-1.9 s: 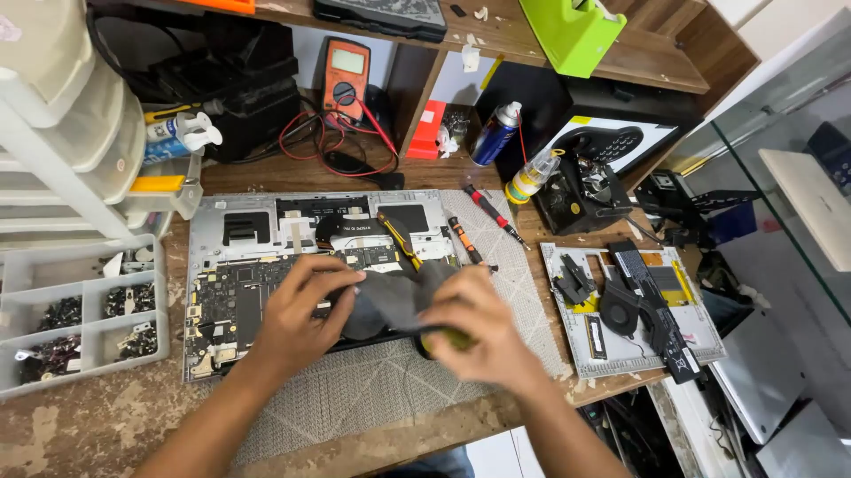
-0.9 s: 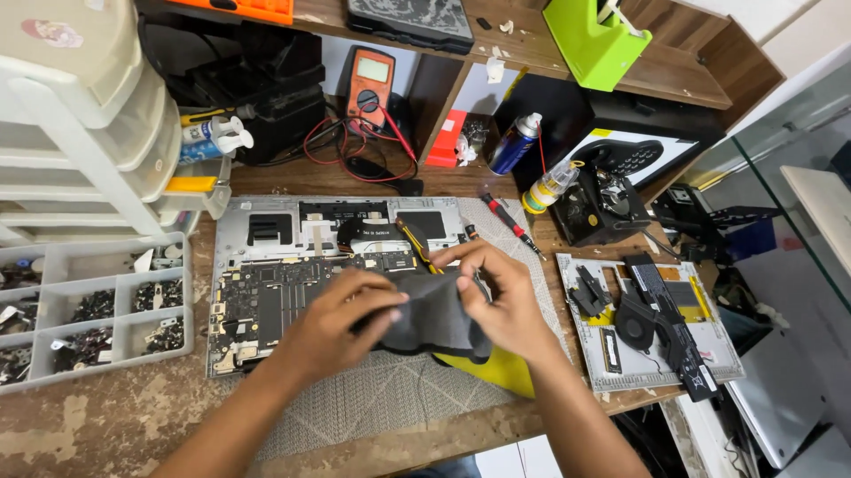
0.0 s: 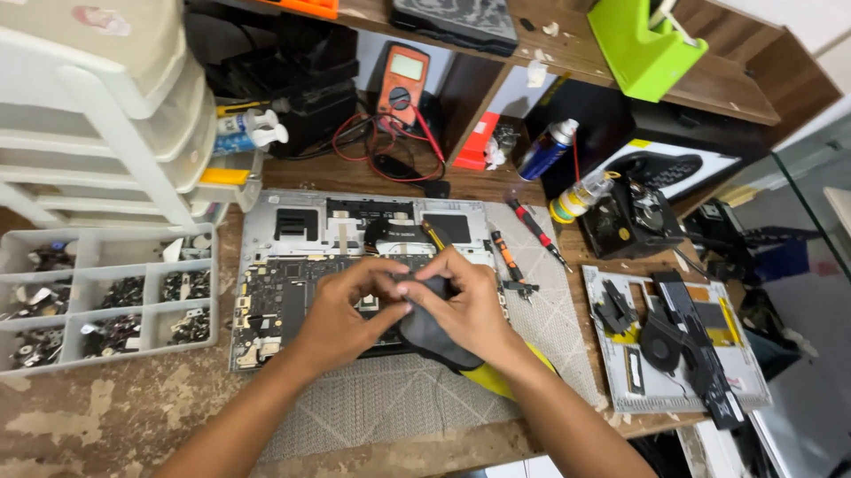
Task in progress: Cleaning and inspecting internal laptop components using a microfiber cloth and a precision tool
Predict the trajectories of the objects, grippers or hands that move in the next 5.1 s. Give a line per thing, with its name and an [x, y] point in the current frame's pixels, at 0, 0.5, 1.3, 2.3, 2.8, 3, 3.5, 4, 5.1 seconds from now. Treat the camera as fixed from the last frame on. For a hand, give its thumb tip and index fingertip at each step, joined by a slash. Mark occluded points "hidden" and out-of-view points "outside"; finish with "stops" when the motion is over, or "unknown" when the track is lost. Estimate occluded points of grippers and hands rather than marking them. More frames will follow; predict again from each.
gray and yellow microfiber cloth: [452, 343] [448, 341] [468, 314] stops
left hand: [411, 308]/[408, 269] [383, 292]/[381, 283] [342, 272]/[345, 271] [331, 270]/[332, 269] [333, 277]/[331, 274] [334, 278]/[332, 275] stops
right hand: [401, 287]/[418, 278] [395, 287]/[388, 278] [368, 292]/[375, 296] [370, 297]/[367, 295] [373, 297]/[371, 291] [374, 303]/[370, 297] [369, 298]/[368, 294] [371, 302]/[368, 298] [370, 301]/[367, 300]

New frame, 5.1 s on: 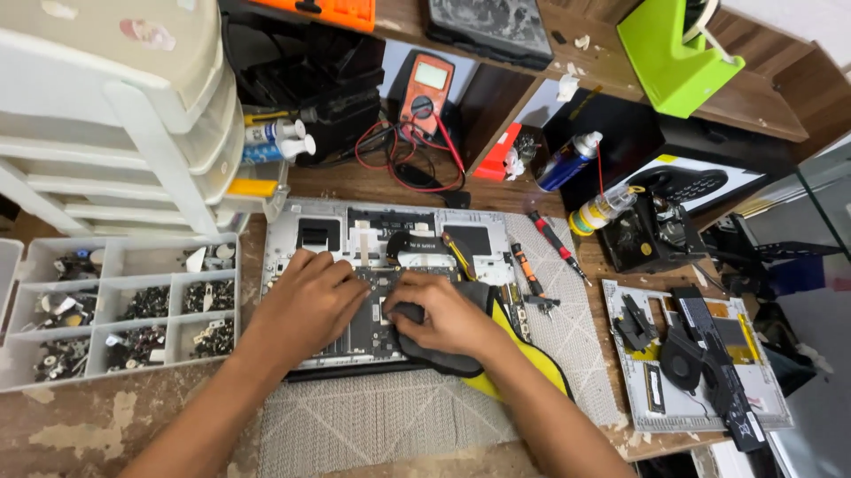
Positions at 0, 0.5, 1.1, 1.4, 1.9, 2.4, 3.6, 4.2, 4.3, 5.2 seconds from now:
right hand: [392, 316]/[389, 315] [393, 306]/[387, 298] [392, 303]/[388, 299] [403, 306]/[399, 300] [403, 322]/[396, 313] [395, 321]/[391, 301] [387, 307]/[385, 301] [390, 307]/[387, 306] [390, 311]/[387, 312] [395, 319]/[387, 299]

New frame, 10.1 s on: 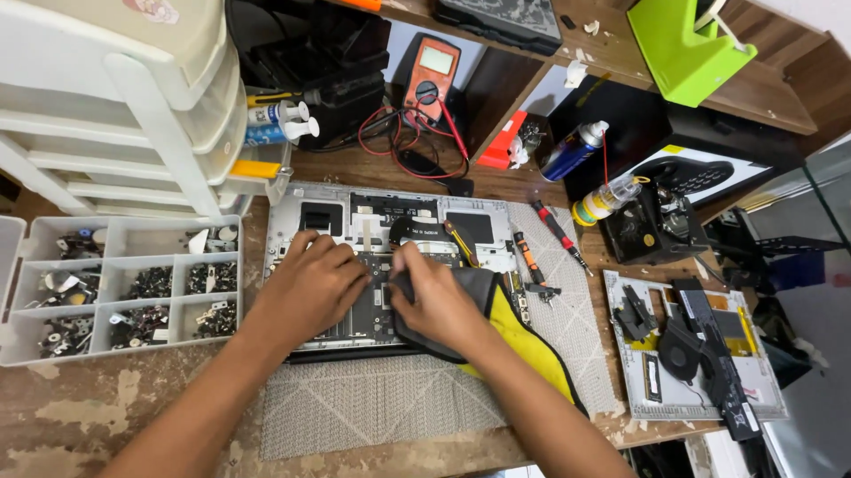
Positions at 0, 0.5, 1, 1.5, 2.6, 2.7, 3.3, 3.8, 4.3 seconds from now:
left hand: [361, 282]/[358, 279] [361, 281]/[358, 278] [361, 282]/[358, 278] [360, 281]/[358, 279] [363, 283]/[362, 279] [362, 282]/[361, 278] [365, 288]/[381, 287] [342, 299]/[385, 307] [362, 287]/[377, 303]
right hand: [392, 297]/[397, 274] [401, 293]/[408, 270] [404, 310]/[406, 285] [400, 300]/[412, 285] [389, 315]/[400, 302] [400, 314]/[408, 301] [487, 258]/[497, 232] [470, 270]/[469, 249] [459, 279]/[452, 265]

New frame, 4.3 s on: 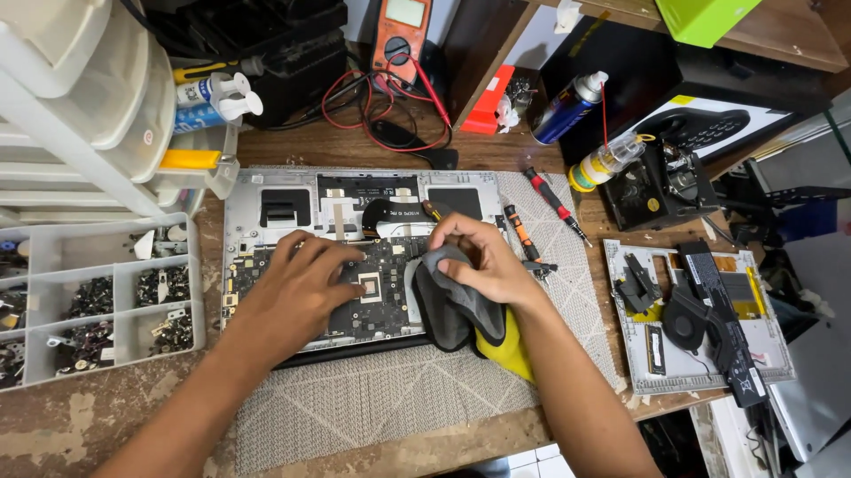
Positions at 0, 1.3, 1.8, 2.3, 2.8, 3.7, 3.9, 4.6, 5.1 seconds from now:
left hand: [335, 285]/[353, 300] [306, 307]/[353, 303] [314, 309]/[361, 302] [306, 312]/[362, 302] [307, 316]/[337, 316] [330, 276]/[351, 267] stops
right hand: [444, 267]/[435, 252] [437, 269]/[430, 255] [431, 268]/[426, 254] [416, 271]/[412, 258] [409, 273]/[407, 258] [368, 291]/[368, 285] [371, 298]/[368, 292] [370, 289]/[363, 282] [370, 296]/[370, 292]

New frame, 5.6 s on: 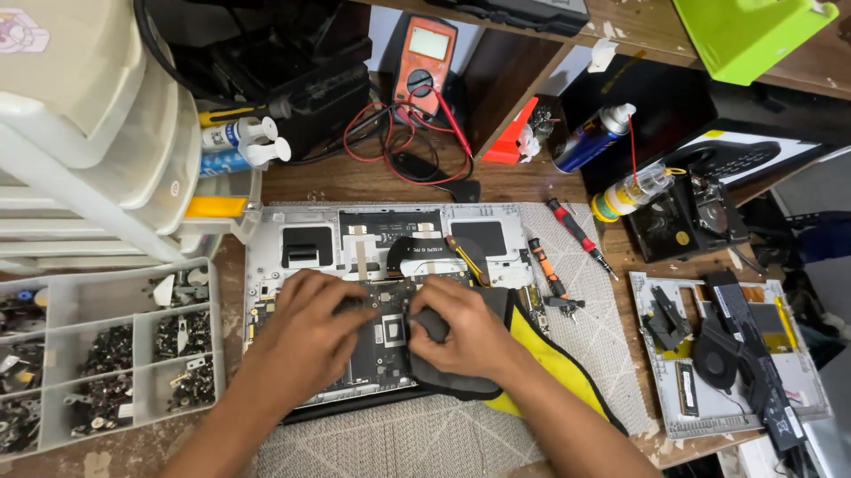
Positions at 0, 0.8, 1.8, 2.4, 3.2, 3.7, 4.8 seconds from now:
left hand: [357, 336]/[379, 315] [332, 346]/[382, 337] [349, 333]/[364, 330] [355, 327]/[363, 335] [343, 355]/[396, 326] [340, 354]/[389, 334] [403, 331]/[378, 255]
right hand: [414, 323]/[417, 320] [417, 324]/[416, 321] [391, 336]/[395, 329] [395, 331]/[395, 327] [450, 290]/[452, 295] [449, 285]/[449, 289] [442, 290]/[444, 294]

